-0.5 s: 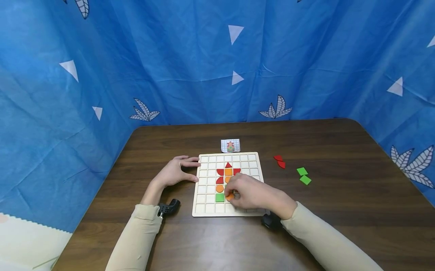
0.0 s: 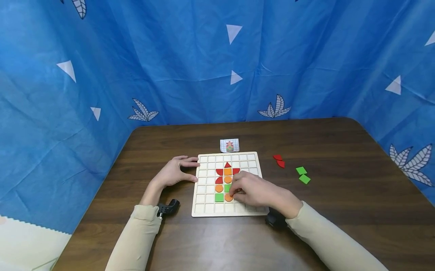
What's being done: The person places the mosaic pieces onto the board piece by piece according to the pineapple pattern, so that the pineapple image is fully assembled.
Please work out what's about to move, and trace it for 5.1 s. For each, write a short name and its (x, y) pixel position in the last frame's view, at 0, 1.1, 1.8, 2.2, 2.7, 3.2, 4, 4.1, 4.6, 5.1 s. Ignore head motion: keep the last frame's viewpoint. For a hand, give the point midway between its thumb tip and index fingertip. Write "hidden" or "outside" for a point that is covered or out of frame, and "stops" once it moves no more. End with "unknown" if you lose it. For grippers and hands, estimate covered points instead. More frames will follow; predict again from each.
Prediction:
green square tile: (304, 179) (305, 179) (303, 180) (279, 179) (247, 190) (239, 197) stops
right hand: (232, 200) (301, 184) (303, 186) (281, 185) (247, 196) (238, 202) (262, 172) (267, 170) (281, 169) (280, 171)

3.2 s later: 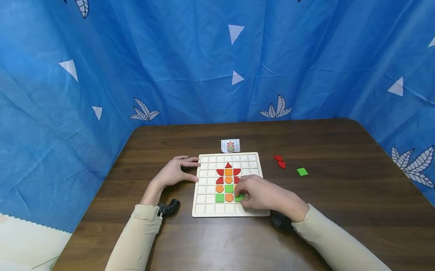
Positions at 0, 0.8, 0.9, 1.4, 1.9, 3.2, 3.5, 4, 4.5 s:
red quarter-circle tile: (281, 164) (282, 165) (282, 165) (282, 165) (280, 168) (219, 204) stops
right hand: (239, 203) (263, 173) (268, 170) (281, 169) (281, 171) (219, 207) (221, 211) stops

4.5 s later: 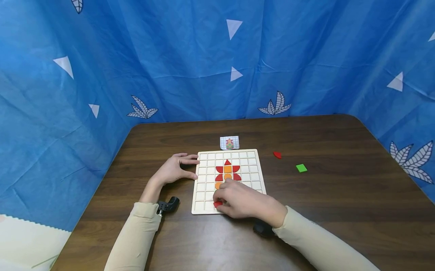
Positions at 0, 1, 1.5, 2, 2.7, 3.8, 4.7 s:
green square tile: (301, 168) (301, 168) (301, 168) (301, 169) (259, 173) (229, 204) (229, 205)
right hand: (218, 209) (246, 175) (286, 169) (300, 171) (256, 177) (229, 208) (265, 159)

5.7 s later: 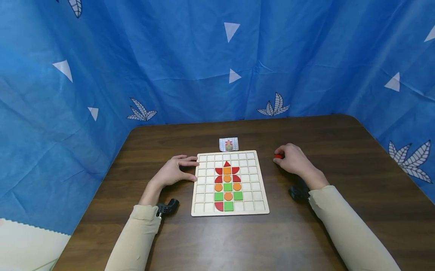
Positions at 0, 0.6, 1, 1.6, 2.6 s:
red quarter-circle tile: (278, 156) (276, 157) (266, 161) (242, 192) (237, 204)
right hand: (275, 157) (274, 158) (263, 164) (239, 198) (234, 209)

